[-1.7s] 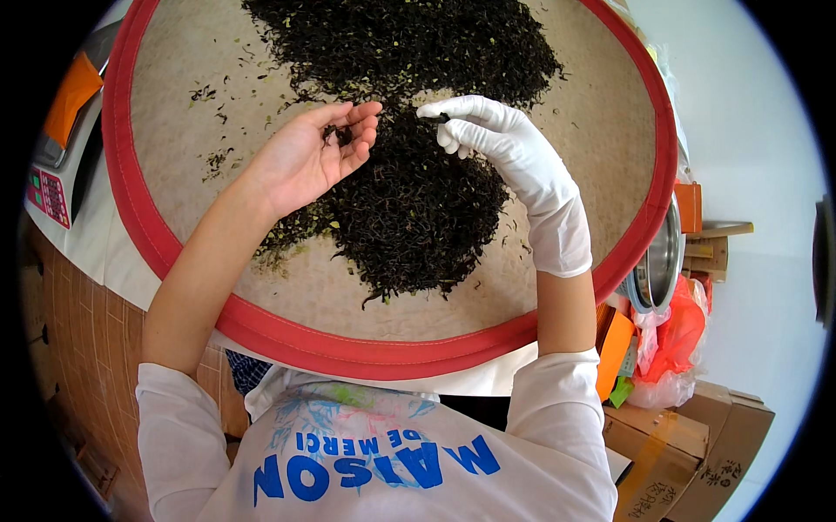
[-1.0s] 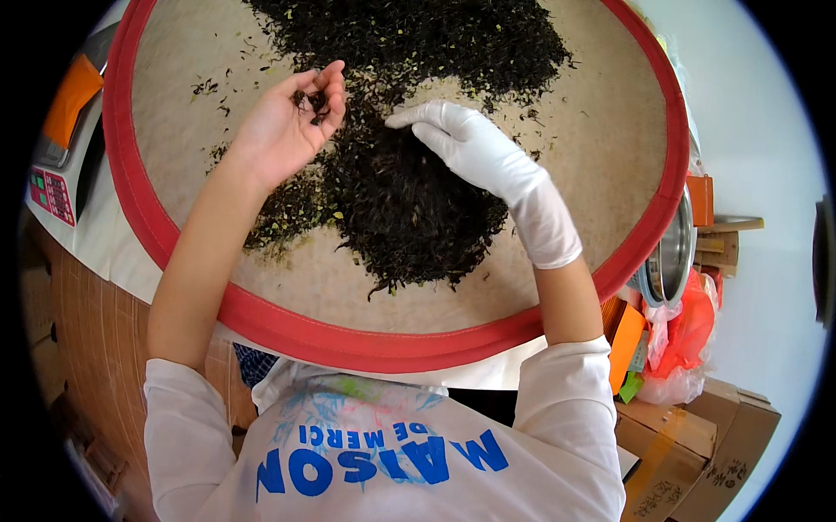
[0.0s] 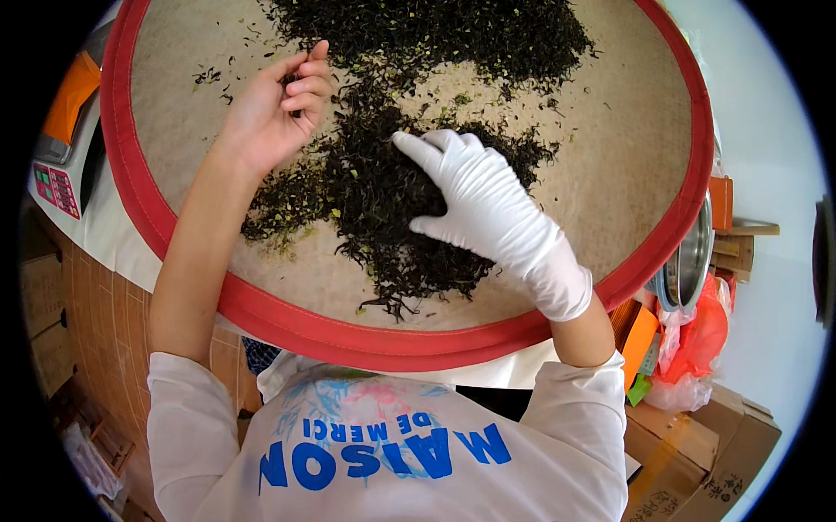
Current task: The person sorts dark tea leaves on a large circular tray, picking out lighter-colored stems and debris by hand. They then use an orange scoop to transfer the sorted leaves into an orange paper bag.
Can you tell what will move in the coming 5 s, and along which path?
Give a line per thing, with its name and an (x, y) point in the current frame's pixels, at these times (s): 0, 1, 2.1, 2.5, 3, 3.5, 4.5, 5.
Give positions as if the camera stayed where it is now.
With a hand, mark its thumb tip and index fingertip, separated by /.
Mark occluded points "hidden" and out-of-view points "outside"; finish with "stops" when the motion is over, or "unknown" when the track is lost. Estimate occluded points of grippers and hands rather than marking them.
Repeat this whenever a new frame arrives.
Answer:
pile of dark tea leaves: (415, 209) (428, 196) (426, 210) (418, 220) (435, 210) stops
right hand: (419, 215)/(410, 134) (504, 125)/(489, 104) (354, 219)/(336, 142) (418, 186)/(405, 146) (506, 157)/(482, 140) (525, 188)/(501, 166) (519, 180)/(496, 153) (523, 169)/(504, 152)

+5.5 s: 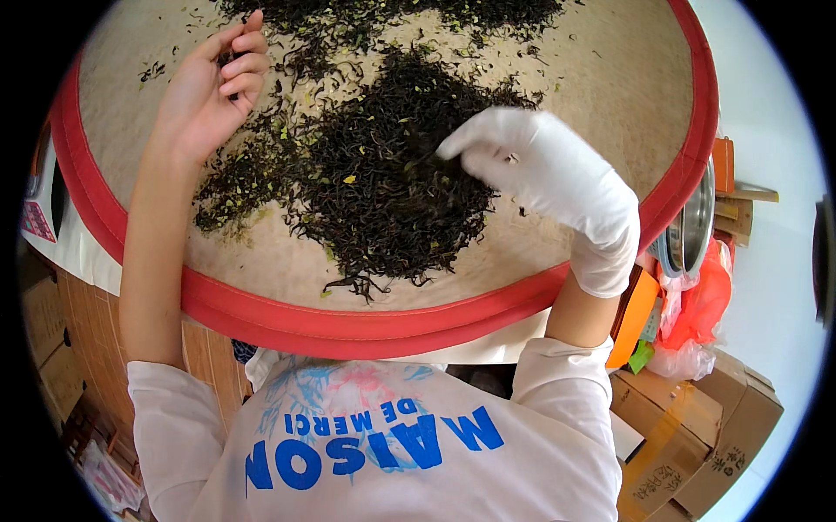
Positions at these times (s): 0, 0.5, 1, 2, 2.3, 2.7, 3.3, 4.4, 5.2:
pile of dark tea leaves: (396, 172) (405, 170) (402, 170) (387, 172) (401, 173) (388, 180) (385, 186) (387, 178) (379, 181)
small handful of dark tea bits: (226, 61) (224, 61) (228, 59) (299, 87) (271, 69) (263, 63) (259, 58) (254, 52) (255, 59)
left hand: (239, 27)/(262, 14) (237, 27)/(261, 16) (238, 26)/(263, 15) (298, 45)/(357, 48) (269, 34)/(323, 23) (256, 30)/(302, 14) (254, 26)/(300, 7) (247, 22)/(293, 1) (248, 27)/(293, 8)
right hand: (481, 155)/(461, 143) (492, 98)/(489, 84) (474, 110)/(472, 95) (433, 186)/(408, 180) (498, 97)/(482, 76) (368, 214)/(366, 67) (436, 118)/(420, 118) (466, 62)/(441, 46) (420, 132)/(421, 113)

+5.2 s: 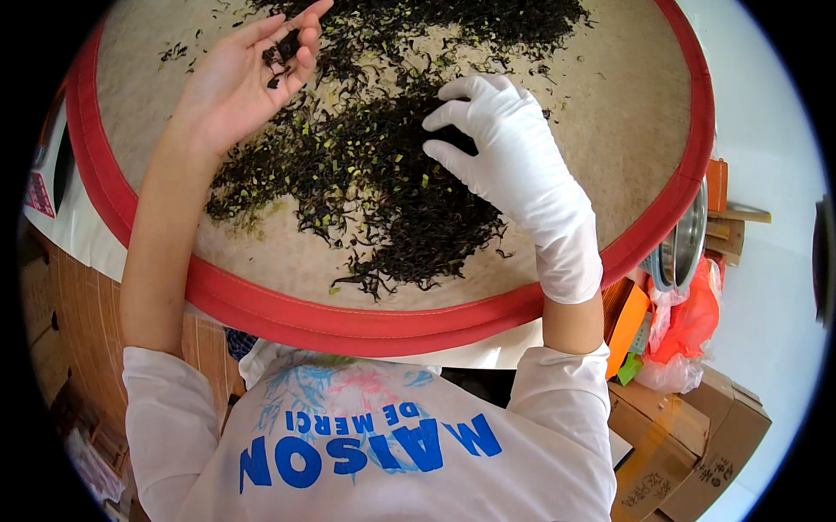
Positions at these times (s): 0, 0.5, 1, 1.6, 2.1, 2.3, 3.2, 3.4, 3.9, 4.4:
pile of dark tea leaves: (411, 183) (411, 183) (411, 183) (411, 183) (411, 183) (411, 183) (411, 183) (411, 183) (411, 183) (437, 180)
small handful of dark tea bits: (282, 52) (287, 61) (296, 68) (355, 105) (301, 77) (298, 77) hidden hidden (341, 88) (300, 73)
left hand: (280, 19)/(325, 6) (299, 24)/(336, 17) (330, 30)/(356, 39) (410, 126)/(399, 129) (341, 31)/(334, 55) (328, 32)/(312, 58) (382, 54)/(367, 99) (407, 83)/(389, 120) (384, 77)/(373, 97) (330, 28)/(313, 57)
right hand: (438, 139)/(440, 122) (445, 136)/(452, 126) (437, 141)/(449, 132) (424, 144)/(440, 130) (485, 135)/(486, 122) (447, 121)/(453, 103) (436, 107)/(435, 99) (417, 125)/(425, 112) (499, 94)/(497, 86) (520, 119)/(519, 135)

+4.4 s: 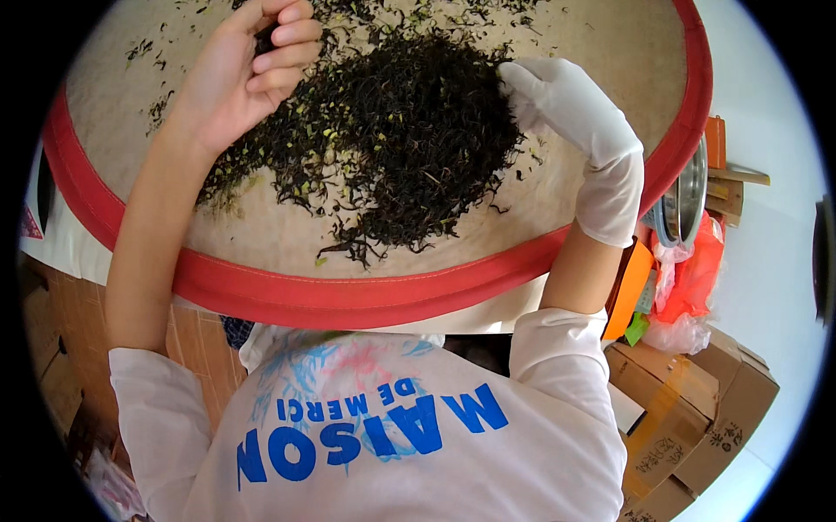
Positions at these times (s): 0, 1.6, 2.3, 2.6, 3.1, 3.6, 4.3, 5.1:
pile of dark tea leaves: (421, 137) (395, 127) (395, 127) (395, 127) (396, 130) (394, 134) (383, 136) (394, 133)
small handful of dark tea bits: (264, 42) hidden (295, 49) (273, 40) (241, 28) (231, 13) (252, 27) (258, 33)
long dark tea stem: hidden (357, 128) (375, 75) (341, 52) (283, 20) outside hidden hidden
left hand: outside/(276, 24) outside/(337, 35) (367, 43)/(370, 57) (342, 20)/(363, 41) outside/(262, 9) outside outside outside/(290, 2)
right hand: (505, 68)/(506, 87) (359, 109)/(347, 131) (480, 20)/(474, 31) (531, 25)/(535, 37) (423, 121)/(395, 108) (516, 58)/(522, 61) (412, 104)/(412, 103) (527, 45)/(536, 57)

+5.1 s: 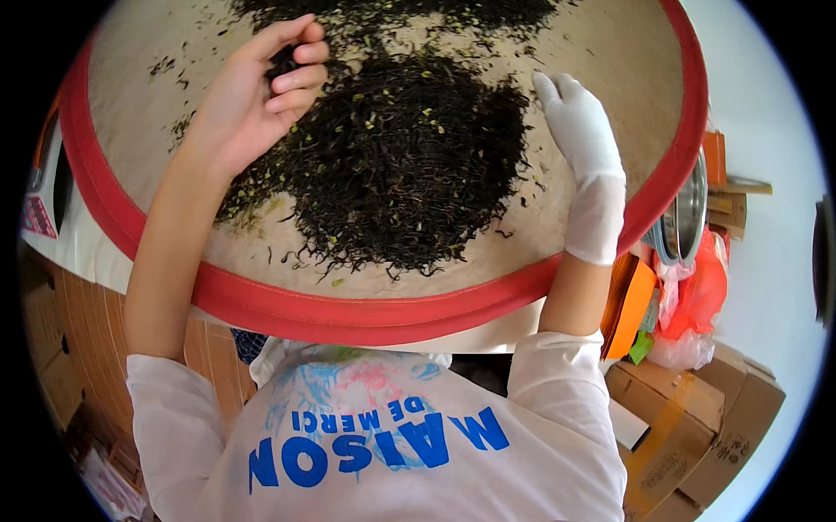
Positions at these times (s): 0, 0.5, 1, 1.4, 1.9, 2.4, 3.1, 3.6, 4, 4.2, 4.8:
pile of dark tea leaves: (408, 163) (406, 165) (393, 166) (391, 171) (391, 171) (391, 171) (391, 171) (391, 171) (391, 171) (391, 171) (374, 165)
small handful of dark tea bits: (281, 63) (267, 56) (254, 51) (257, 53) (254, 50) (287, 68) (311, 86) (328, 100) (339, 91) (336, 85) (267, 44)
thin twisted tea strand: hidden hidden hidden hidden hidden (455, 102) (429, 102) (418, 102) (408, 97) (404, 89) hidden
right hand: (530, 76)/(539, 86) (496, 79)/(465, 86) (452, 158)/(447, 140) (431, 162)/(432, 152) (463, 127)/(467, 118) (483, 95)/(453, 84) (446, 101)/(430, 62) (429, 102)/(421, 55) (414, 101)/(405, 55) (425, 82)/(411, 48) (449, 159)/(407, 168)

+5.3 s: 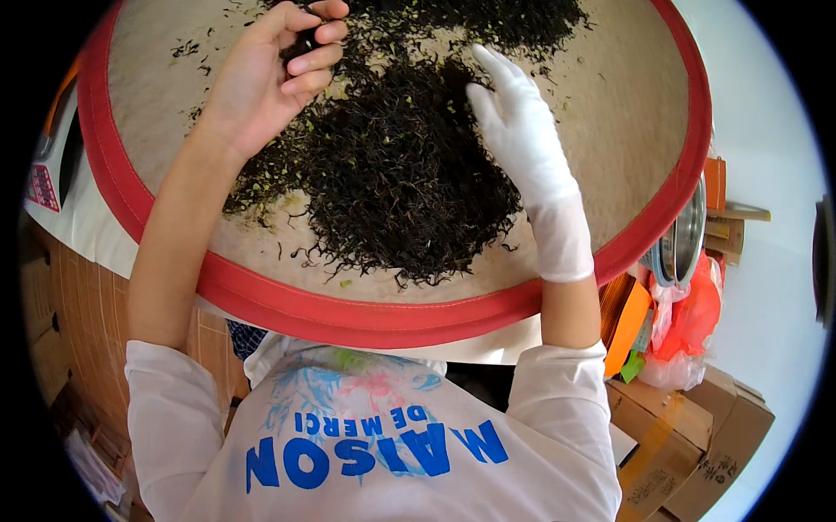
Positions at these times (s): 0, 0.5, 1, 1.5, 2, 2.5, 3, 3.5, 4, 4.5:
pile of dark tea leaves: (408, 176) (405, 182) (391, 183) (391, 183) (391, 183) (391, 183) (391, 183) (391, 183) (406, 182) (390, 181)
small handful of dark tea bits: (299, 48) (287, 46) (287, 46) (285, 51) (286, 50) (283, 53) (282, 48) (280, 49) stops
left hand: (309, 17)/(331, 16) outside/(306, 20) outside/(300, 22) outside/(303, 19) outside/(302, 22) outside/(301, 19) outside/(296, 18) (296, 2)/(292, 26) (297, 6)/(287, 31) (291, 4)/(284, 28)
right hand: (466, 88)/(472, 55) (424, 127)/(401, 91) (435, 136)/(397, 117) (435, 113)/(407, 89) (407, 138)/(401, 123) (431, 117)/(437, 106) (444, 108)/(416, 114) (541, 145)/(541, 150) (537, 117)/(487, 108) (475, 174)/(470, 153)

